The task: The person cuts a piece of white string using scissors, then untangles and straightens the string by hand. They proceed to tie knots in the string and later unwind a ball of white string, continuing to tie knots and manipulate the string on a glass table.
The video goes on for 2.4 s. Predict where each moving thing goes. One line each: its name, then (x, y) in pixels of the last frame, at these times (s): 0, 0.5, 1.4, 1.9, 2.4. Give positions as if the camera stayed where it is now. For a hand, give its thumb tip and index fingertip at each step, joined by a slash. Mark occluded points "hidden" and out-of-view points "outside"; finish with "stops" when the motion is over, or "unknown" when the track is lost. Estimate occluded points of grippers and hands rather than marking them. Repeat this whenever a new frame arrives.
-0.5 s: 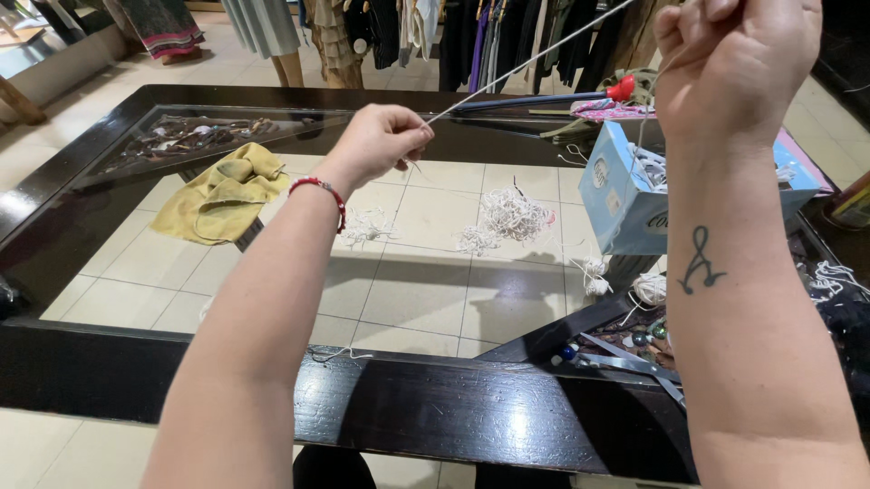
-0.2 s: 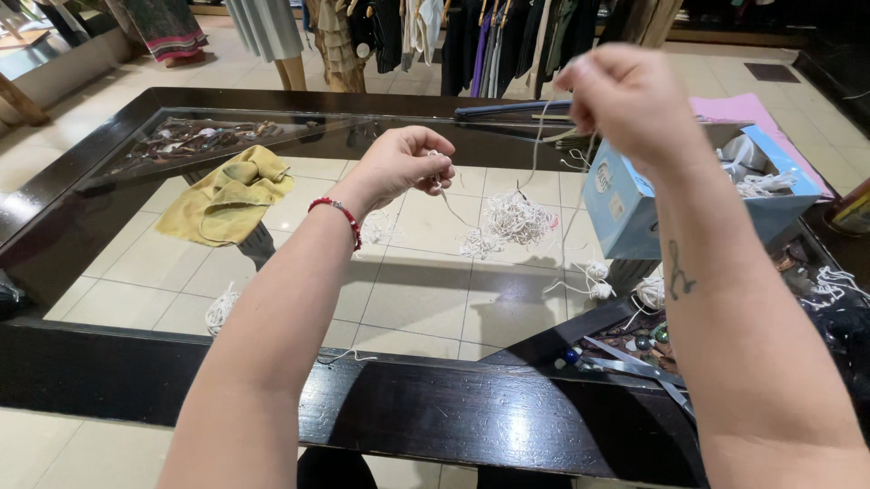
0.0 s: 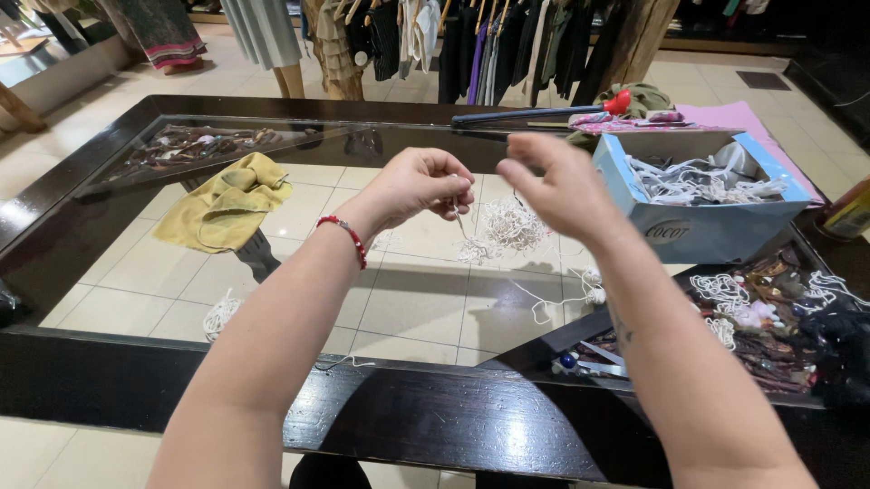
tangled piece of white string: (457, 215) (488, 237) (508, 253) (513, 254) (508, 243)
left hand: (468, 184)/(473, 180) (487, 231)/(497, 215) (505, 227)/(504, 232) (510, 263)/(510, 248) (493, 237)/(493, 243)
right hand: (500, 167)/(503, 144) (499, 231)/(493, 228) (519, 247)/(518, 246) (523, 239)/(518, 238) (529, 233)/(527, 237)

